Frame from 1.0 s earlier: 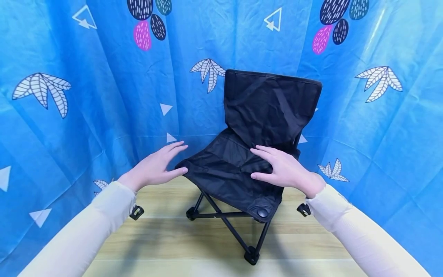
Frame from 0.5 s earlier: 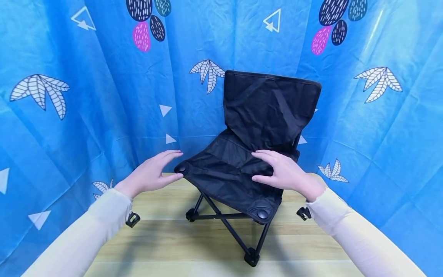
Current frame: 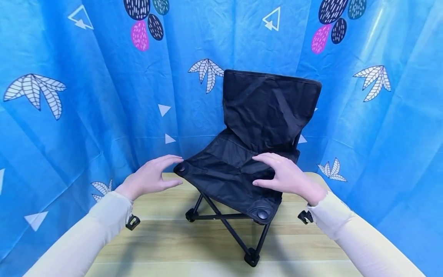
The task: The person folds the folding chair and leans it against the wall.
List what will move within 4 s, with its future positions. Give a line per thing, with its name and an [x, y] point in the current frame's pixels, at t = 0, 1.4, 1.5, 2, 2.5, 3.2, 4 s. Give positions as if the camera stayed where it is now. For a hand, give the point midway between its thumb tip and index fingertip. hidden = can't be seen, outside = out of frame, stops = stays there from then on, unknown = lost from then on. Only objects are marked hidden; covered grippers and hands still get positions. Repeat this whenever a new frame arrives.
right hand: [251, 171] [251, 185] [250, 186] [247, 193] [244, 207] [248, 221] [253, 220]

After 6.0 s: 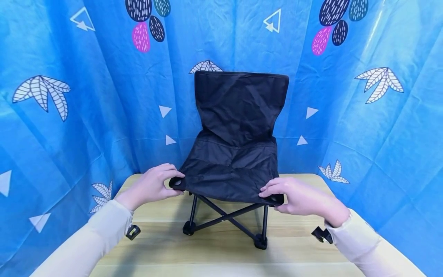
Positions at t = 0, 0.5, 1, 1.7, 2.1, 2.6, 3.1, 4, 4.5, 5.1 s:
right hand: [266, 204] [269, 196] [269, 192] stops

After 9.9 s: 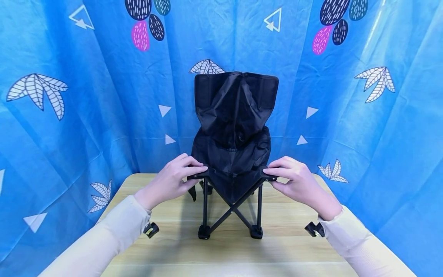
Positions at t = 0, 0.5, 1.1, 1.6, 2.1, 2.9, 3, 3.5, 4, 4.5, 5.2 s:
left hand: [200, 174] [203, 172] [206, 170] [209, 168] [211, 167] [219, 165] [220, 165] [224, 165] [225, 164] stops
right hand: [265, 176] [263, 173] [261, 171] [257, 169] [254, 166] [247, 165] [246, 165] [243, 164] stops

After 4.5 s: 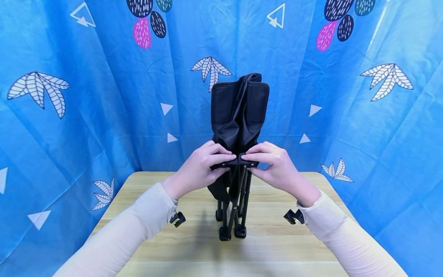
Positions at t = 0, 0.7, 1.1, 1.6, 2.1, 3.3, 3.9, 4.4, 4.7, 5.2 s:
left hand: [230, 163] [232, 165] [231, 165] [226, 167] [211, 165] [196, 174] [196, 184] [198, 193] [200, 198] [204, 202]
right hand: [243, 163] [243, 165] [244, 164] [247, 165] [256, 163] [262, 168] [261, 175] [257, 184] [256, 187] [254, 190]

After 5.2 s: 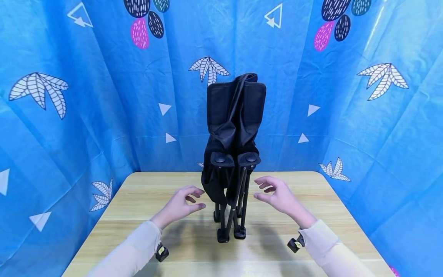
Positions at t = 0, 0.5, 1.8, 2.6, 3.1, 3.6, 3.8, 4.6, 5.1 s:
left hand: [202, 202] [206, 208] [219, 224] [223, 228] [225, 231] [226, 231] [226, 231] [227, 223] [228, 217]
right hand: [252, 189] [249, 196] [242, 214] [237, 220] [234, 222] [234, 223] [234, 223] [233, 218] [233, 212]

